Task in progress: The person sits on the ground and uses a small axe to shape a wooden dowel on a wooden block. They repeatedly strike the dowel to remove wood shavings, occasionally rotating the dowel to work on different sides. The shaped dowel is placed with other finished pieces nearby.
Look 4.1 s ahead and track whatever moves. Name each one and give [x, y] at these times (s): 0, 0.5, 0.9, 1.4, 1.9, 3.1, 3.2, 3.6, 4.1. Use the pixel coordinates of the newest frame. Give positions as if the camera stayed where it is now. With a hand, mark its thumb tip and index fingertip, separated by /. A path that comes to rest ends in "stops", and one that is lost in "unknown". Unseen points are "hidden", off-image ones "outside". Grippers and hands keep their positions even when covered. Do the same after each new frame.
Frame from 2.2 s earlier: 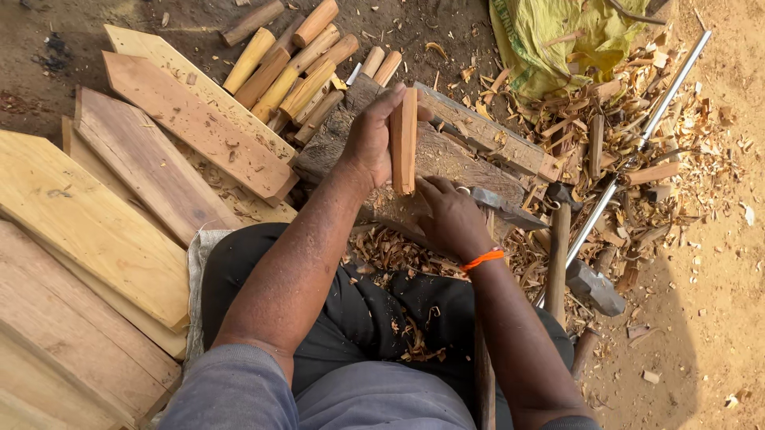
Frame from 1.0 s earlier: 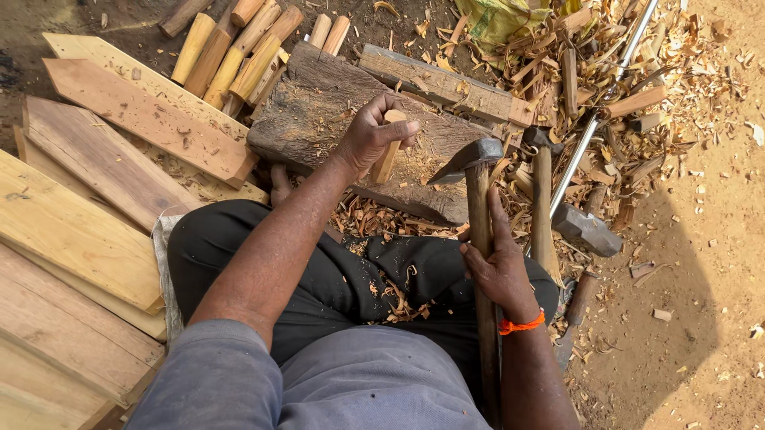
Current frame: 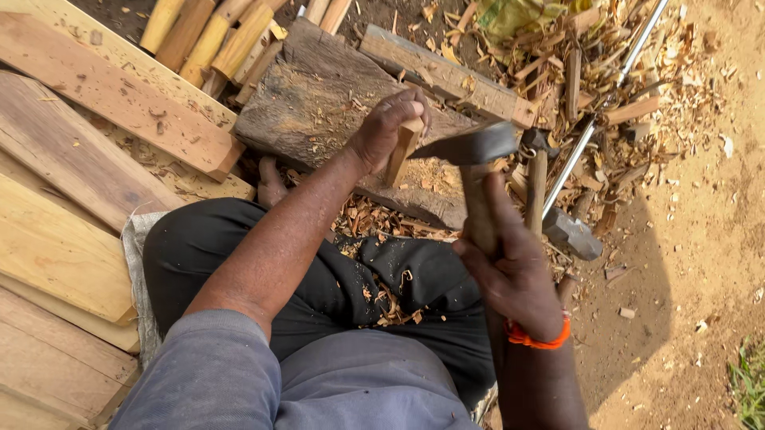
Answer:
small axe with wooden handle: [484, 225] [511, 209] [464, 219] [463, 220] [469, 215] [544, 223] [495, 211] [551, 227] [531, 238]
right hand: [460, 249]/[494, 176] [474, 232]/[527, 151] [444, 228]/[475, 154] [443, 226]/[476, 154] [448, 228]/[475, 156] [495, 249]/[587, 154] [444, 235]/[490, 137] [507, 252]/[605, 172] [470, 256]/[504, 181]

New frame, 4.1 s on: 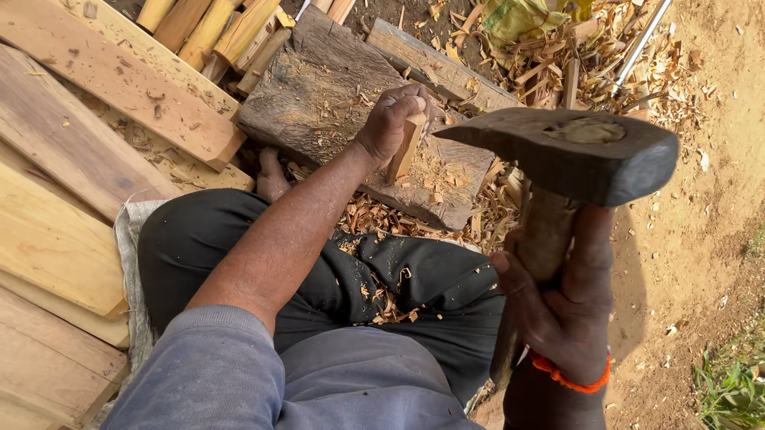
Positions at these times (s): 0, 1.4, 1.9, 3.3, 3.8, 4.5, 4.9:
small axe with wooden handle: [545, 241] [497, 223] [513, 210] [468, 218] [465, 226] [580, 241] [520, 227]
right hand: [478, 254]/[523, 181] [467, 240]/[507, 172] [478, 232]/[533, 157] [448, 237]/[471, 170] [451, 244]/[469, 180] [516, 257]/[612, 187] [491, 259]/[547, 196]

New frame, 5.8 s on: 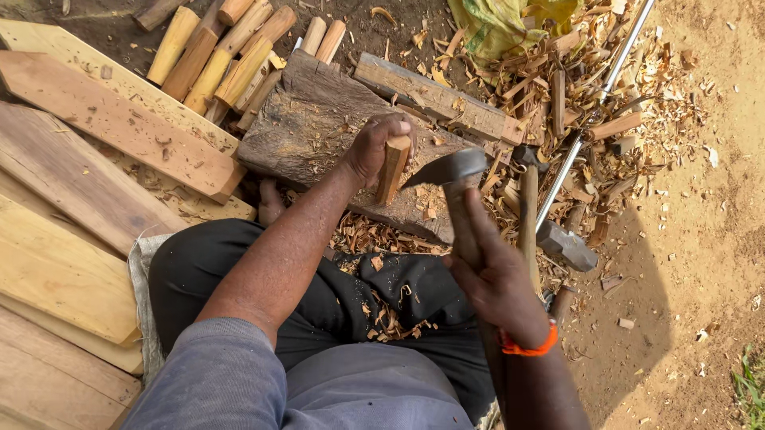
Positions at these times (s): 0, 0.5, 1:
small axe with wooden handle: [469, 245] [491, 213] [456, 224]
right hand: [452, 261]/[476, 193] [464, 235]/[509, 152] [434, 242]/[451, 169]

